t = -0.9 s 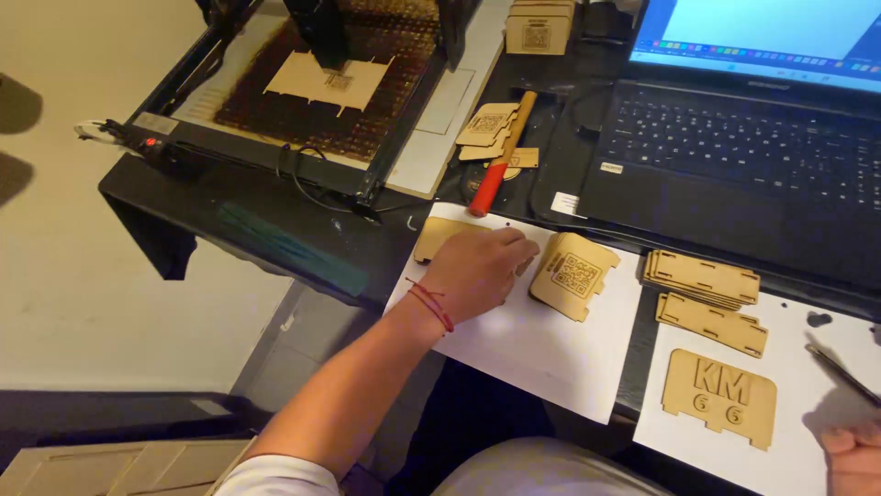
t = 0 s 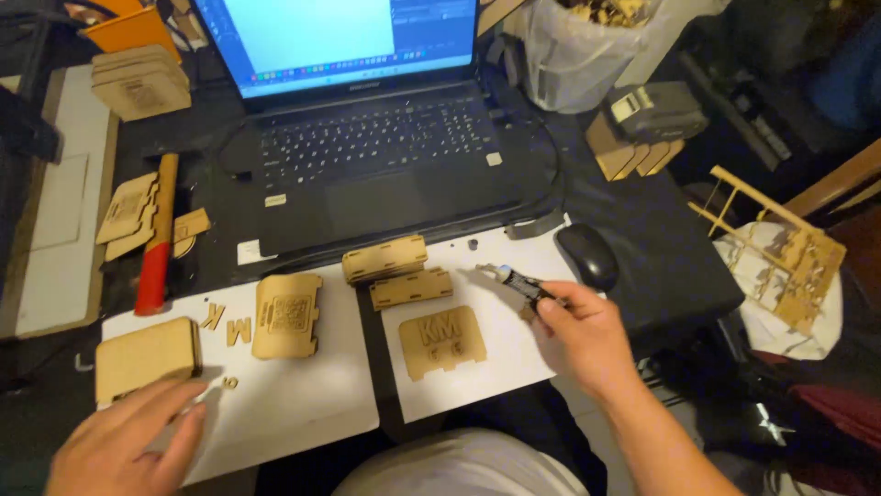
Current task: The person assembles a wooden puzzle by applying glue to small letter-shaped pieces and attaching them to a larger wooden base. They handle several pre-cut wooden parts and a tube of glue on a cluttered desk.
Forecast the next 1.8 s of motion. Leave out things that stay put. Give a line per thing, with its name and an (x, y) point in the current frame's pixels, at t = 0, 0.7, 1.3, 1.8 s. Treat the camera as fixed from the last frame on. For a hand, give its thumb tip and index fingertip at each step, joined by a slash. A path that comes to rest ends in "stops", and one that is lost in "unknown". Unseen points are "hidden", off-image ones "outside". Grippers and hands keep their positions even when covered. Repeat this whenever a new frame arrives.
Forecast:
black glue tube: (526, 287) (580, 306) (574, 311) (576, 314)
left hand: (195, 405)/(203, 375) (225, 427)/(231, 397) (422, 416)/(418, 419) (346, 490)/outside
right hand: (541, 306)/(534, 292) (594, 321)/(589, 306) (591, 323)/(584, 306) (608, 323)/(609, 308)

